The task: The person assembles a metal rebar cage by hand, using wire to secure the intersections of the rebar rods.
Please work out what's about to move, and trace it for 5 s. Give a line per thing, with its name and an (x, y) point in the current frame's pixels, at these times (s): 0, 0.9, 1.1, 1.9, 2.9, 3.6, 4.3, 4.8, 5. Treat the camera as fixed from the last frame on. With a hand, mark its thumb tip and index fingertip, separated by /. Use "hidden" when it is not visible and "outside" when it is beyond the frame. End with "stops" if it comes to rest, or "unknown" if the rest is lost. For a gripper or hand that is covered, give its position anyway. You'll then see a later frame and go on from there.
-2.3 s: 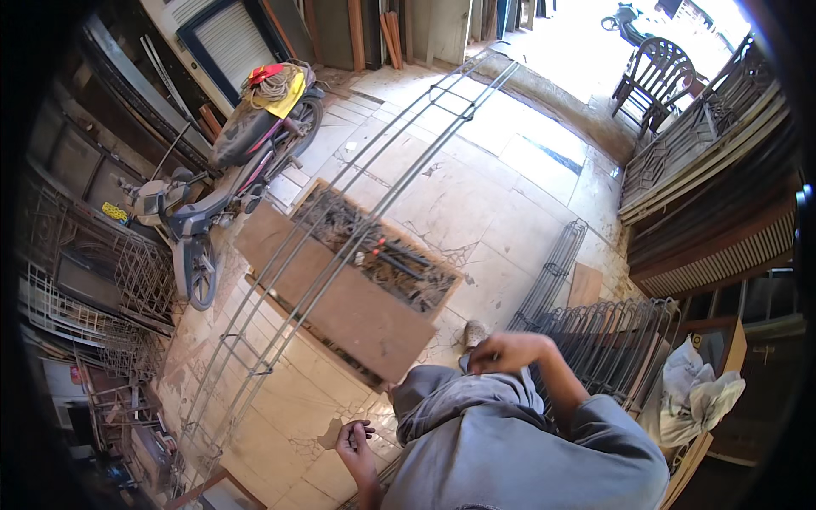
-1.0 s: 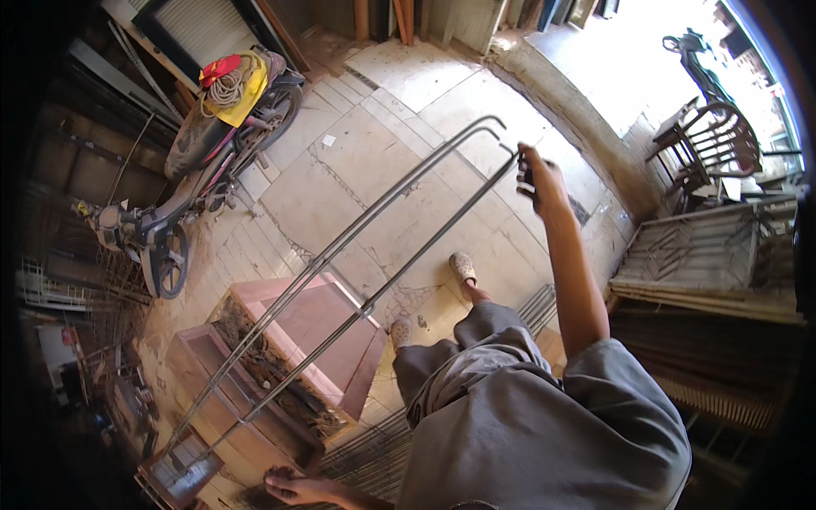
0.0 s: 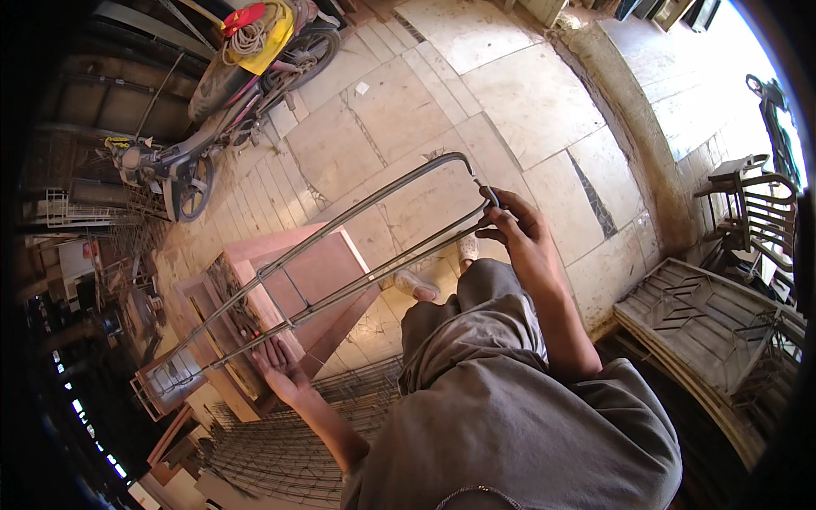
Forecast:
long steel rebar cage: (255, 312) (259, 316) (262, 310) (257, 305) (258, 309) (260, 311) (217, 330) (220, 325) (217, 331)
left hand: (251, 356)/(260, 340) (284, 349)/(263, 346) (459, 277)/(420, 234) (474, 240)/(448, 231) (465, 232)/(450, 236) (470, 229)/(457, 228) (305, 324)/(294, 307) (311, 319)/(301, 299) (305, 317)/(291, 302)
right hand: (494, 209)/(483, 193) (494, 208)/(483, 198) (496, 205)/(487, 195) (494, 215)/(491, 203) (497, 202)/(489, 200) (497, 210)/(496, 191) (529, 177)/(528, 174) stops

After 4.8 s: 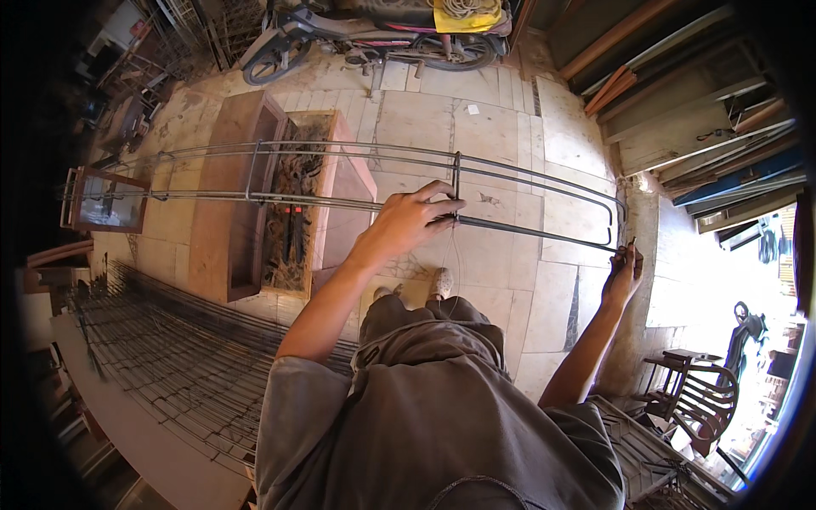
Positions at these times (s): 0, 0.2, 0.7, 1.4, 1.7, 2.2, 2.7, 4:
long steel rebar cage: (259, 172) (264, 169) (275, 163) (279, 163) (286, 164) (298, 161) (300, 158) (311, 172)
thin tie wire: (455, 252) (449, 245) (433, 250) (412, 256) (402, 259) hidden hidden hidden
left hand: (455, 228)/(461, 206) (455, 222)/(448, 201) (452, 223)/(447, 216) (446, 221)/(447, 214) (435, 225)/(447, 219) (426, 223)/(443, 215) (436, 223)/(443, 221) (369, 215)/(369, 204)

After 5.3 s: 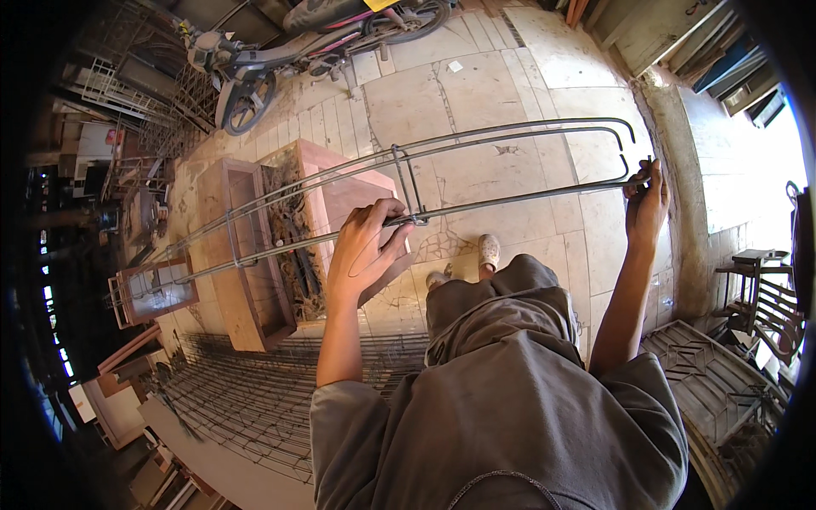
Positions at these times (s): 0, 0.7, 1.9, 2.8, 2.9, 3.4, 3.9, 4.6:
long steel rebar cage: (249, 235) (261, 231) (239, 237) (239, 237) (241, 236) (152, 276) stops
thin tie wire: (361, 264) hidden hidden hidden hidden hidden (219, 374) (260, 329)
left hand: (409, 227)/(399, 211) (334, 313)/(319, 291) (276, 433)/(280, 409) (291, 428)/(293, 401) (291, 429)/(294, 401) (224, 493)/(214, 473) (179, 406)/(180, 394) (239, 292)/(238, 285)
right hand: (658, 162)/(643, 163) (661, 205)/(640, 202) (662, 146)/(649, 151) (668, 147)/(647, 148) (673, 153)/(652, 151) (506, 291)/(505, 287) (409, 348)/(414, 346) (314, 266)/(316, 261)

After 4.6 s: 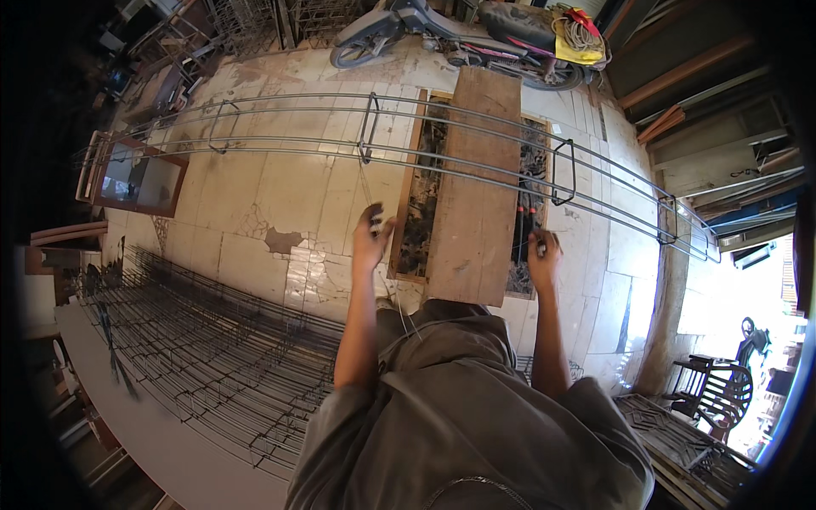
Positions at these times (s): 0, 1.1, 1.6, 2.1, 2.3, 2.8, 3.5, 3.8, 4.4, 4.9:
thin tie wire: (389, 280) (229, 202) hidden hidden hidden hidden (177, 215) (182, 203) (175, 201) (140, 193)
left hand: (388, 221)/(380, 211) (208, 201)/(211, 207) (229, 276)/(225, 279) (226, 262)/(222, 266) (215, 247)/(214, 247) (196, 262)/(206, 254) (162, 183)/(173, 204) (170, 172)/(185, 183) (167, 181)/(176, 187) (131, 144)/(134, 142)
right hand: (535, 237)/(536, 233) (254, 328)/(260, 305) (328, 213)/(318, 218) (325, 244)/(330, 255) (286, 239)/(286, 241) (303, 289)/(286, 286) (185, 219)/(184, 236) (187, 214)/(189, 219) (178, 212)/(180, 216) (148, 249)/(151, 255)

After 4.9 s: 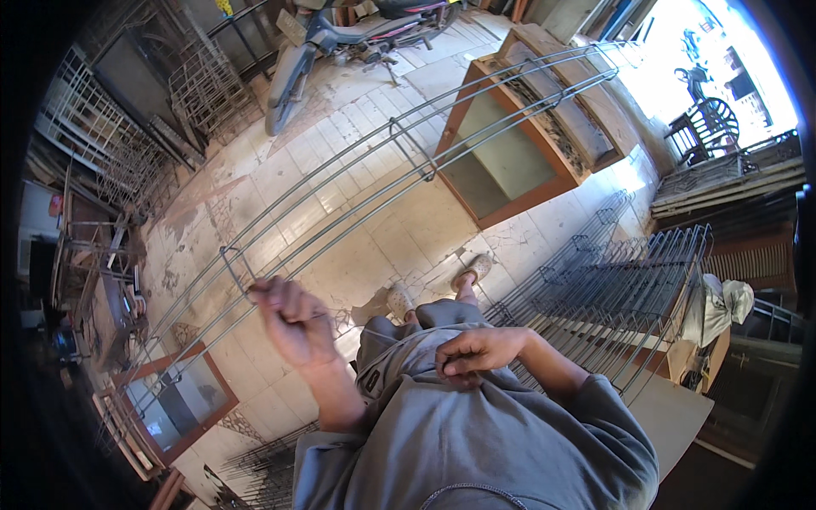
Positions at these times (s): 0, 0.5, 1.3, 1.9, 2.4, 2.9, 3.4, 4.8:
long steel rebar cage: (412, 149) (412, 149) (412, 149) (328, 221) (309, 244) (303, 242) (331, 223) (325, 222)
thin tie wire: (363, 334) (305, 336) (364, 285) (374, 262) (350, 290) (331, 312) (316, 330) hidden
left hand: (250, 297)/(259, 284) (165, 317)/(153, 299) (340, 303)/(350, 279) (262, 316)/(235, 299) (277, 313)/(267, 302) (292, 296)/(283, 295) (272, 309)/(259, 302) (257, 299)/(259, 300)
right hand: (447, 374)/(446, 379) (456, 362)/(458, 356) (379, 304)/(368, 272) (372, 258)/(377, 258) (326, 325)/(332, 327) (334, 322)/(339, 320) (314, 335)/(316, 329) (286, 318)/(286, 316)

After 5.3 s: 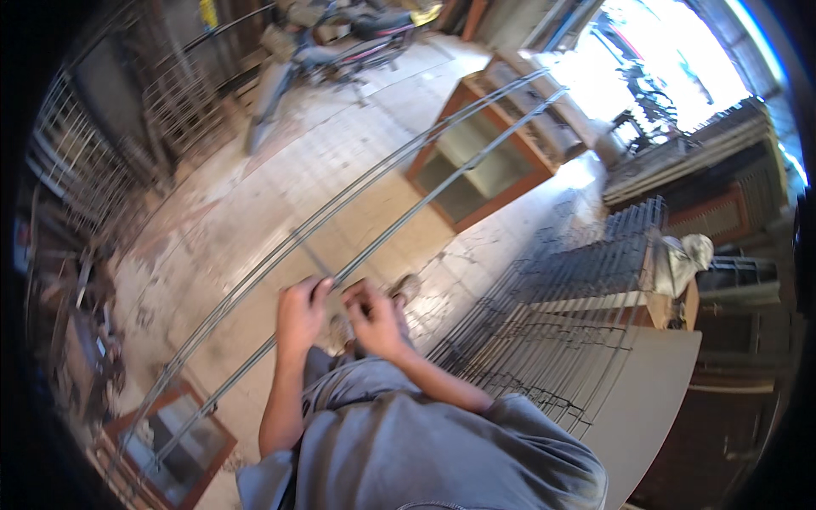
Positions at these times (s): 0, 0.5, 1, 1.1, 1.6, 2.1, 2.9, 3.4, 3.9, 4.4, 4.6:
right hand: (348, 302)/(349, 296) (344, 299)/(346, 297) (345, 298)/(349, 298) (345, 297)/(350, 297) (346, 291)/(351, 291) (346, 288)/(353, 292) (352, 295)/(350, 290) (354, 294)/(349, 291) (352, 292)/(350, 276) (338, 293)/(330, 262) (334, 285)/(314, 253)

